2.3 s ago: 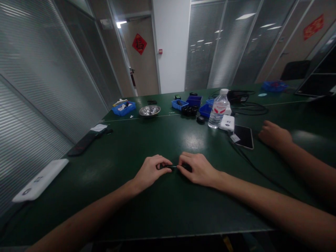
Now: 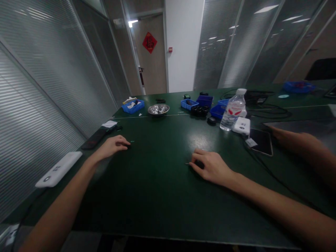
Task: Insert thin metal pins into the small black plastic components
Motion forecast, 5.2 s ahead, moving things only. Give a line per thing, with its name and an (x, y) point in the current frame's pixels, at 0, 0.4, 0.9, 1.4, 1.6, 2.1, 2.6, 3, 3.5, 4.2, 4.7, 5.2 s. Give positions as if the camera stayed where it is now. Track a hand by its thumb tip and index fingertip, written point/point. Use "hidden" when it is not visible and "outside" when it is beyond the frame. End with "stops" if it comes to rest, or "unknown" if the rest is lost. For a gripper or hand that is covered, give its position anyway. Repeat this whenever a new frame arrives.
small black plastic component: hidden hidden hidden hidden hidden (103, 144) (103, 144) (103, 144) (111, 143) (179, 166) (182, 167) (182, 167)
left hand: (128, 148)/(130, 145) (132, 145)/(133, 142) (103, 145)/(105, 142) (100, 144)/(101, 142) (100, 143)/(101, 142) (100, 144)/(101, 143) (100, 144)/(101, 144) (101, 144)/(101, 144) (111, 143)/(110, 144) (180, 170)/(181, 164) stops

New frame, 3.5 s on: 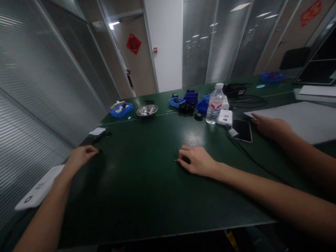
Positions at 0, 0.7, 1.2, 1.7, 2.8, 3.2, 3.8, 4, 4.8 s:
thin metal pin tool: (176, 160) (173, 163) (172, 164) (173, 164) (172, 164) (171, 165) (171, 166) (171, 165) (173, 163)
small black plastic component: (99, 151) (168, 164) (170, 165) stops
left hand: (99, 151)/(99, 152) (168, 168)/(170, 162) (167, 169)/(170, 165) (167, 167)/(169, 165) (166, 167)/(170, 164) (166, 167)/(170, 165) (169, 169)/(172, 166) (169, 169)/(171, 165) (169, 170)/(173, 163)
right hand: (180, 161)/(182, 161) (178, 164)/(179, 164) (177, 165)/(178, 165) (177, 166)/(178, 166) (177, 166)/(179, 166) (175, 166)/(178, 167) (175, 168)/(177, 168) (176, 167)/(178, 167) (177, 165)/(178, 165)

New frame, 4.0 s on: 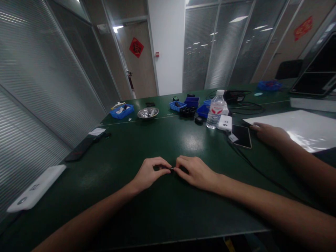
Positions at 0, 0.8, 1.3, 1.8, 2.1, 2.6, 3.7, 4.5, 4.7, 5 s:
thin metal pin tool: (172, 169) (174, 167) (174, 170) (177, 161) stops
small black plastic component: (171, 170) (172, 170) (170, 171) (172, 184) (172, 184) (172, 184) (173, 184) (112, 150) (100, 152) hidden
left hand: (170, 173)/(172, 169) (171, 174)/(174, 167) (170, 177)/(174, 163) (175, 174)/(178, 170) (180, 176)/(180, 174) (167, 172)/(166, 173) (172, 187)/(175, 181) (112, 152)/(114, 149) (98, 153)/(100, 150) (93, 152)/(95, 150)
right hand: (177, 171)/(179, 171) (178, 169)/(179, 169) (179, 172)/(181, 171) (182, 162)/(183, 163) stops

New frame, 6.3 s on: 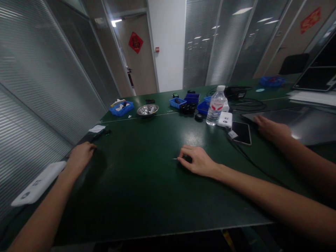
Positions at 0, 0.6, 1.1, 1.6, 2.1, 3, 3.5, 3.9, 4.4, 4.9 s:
small black plastic component: hidden hidden (92, 150) (92, 151) (167, 162) (169, 163) stops
left hand: (93, 150)/(96, 149) (91, 150)/(92, 150) (91, 150)/(90, 151) (91, 151)/(90, 151) (159, 163)/(162, 162) (169, 166)/(170, 163) stops
right hand: (180, 160)/(181, 160) (180, 160)/(181, 161) (180, 160)/(181, 161) (180, 161)/(181, 161) (180, 161)/(180, 161) (181, 162)/(181, 161) (181, 164)/(181, 163) (180, 165)/(179, 164) (179, 168)/(178, 169) (179, 168)/(178, 171)

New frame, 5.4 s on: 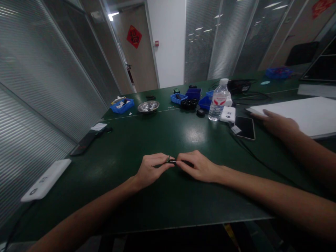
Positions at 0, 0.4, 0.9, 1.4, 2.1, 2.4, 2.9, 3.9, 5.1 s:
thin metal pin tool: (174, 162) (174, 159) (174, 159) (175, 154) stops
small black plastic component: (171, 160) (172, 157) (168, 158) (170, 159) (170, 159) (170, 159) (170, 159) (170, 158) (151, 163)
tiny green circuit board: (169, 159) (171, 172) (174, 191) (174, 186) (174, 180) (174, 178) (172, 179) (171, 178) hidden
left hand: (172, 166)/(176, 162) (172, 162)/(175, 158) (169, 161)/(172, 153) (174, 194)/(180, 188) (174, 185)/(175, 185) (169, 185)/(172, 186) (172, 185)/(171, 179) (166, 162)/(171, 157) (147, 165)/(151, 161)
right hand: (179, 164)/(179, 168) (178, 162)/(179, 166) (179, 161)/(177, 163) (180, 157)/(180, 160) stops

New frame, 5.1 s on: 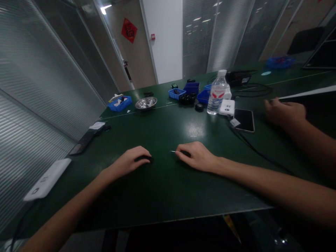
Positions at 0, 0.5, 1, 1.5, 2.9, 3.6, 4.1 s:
small black plastic component: (149, 159) (102, 141) hidden hidden hidden hidden hidden
left hand: (145, 161)/(150, 157) (101, 143)/(104, 140) (100, 141)/(102, 140) stops

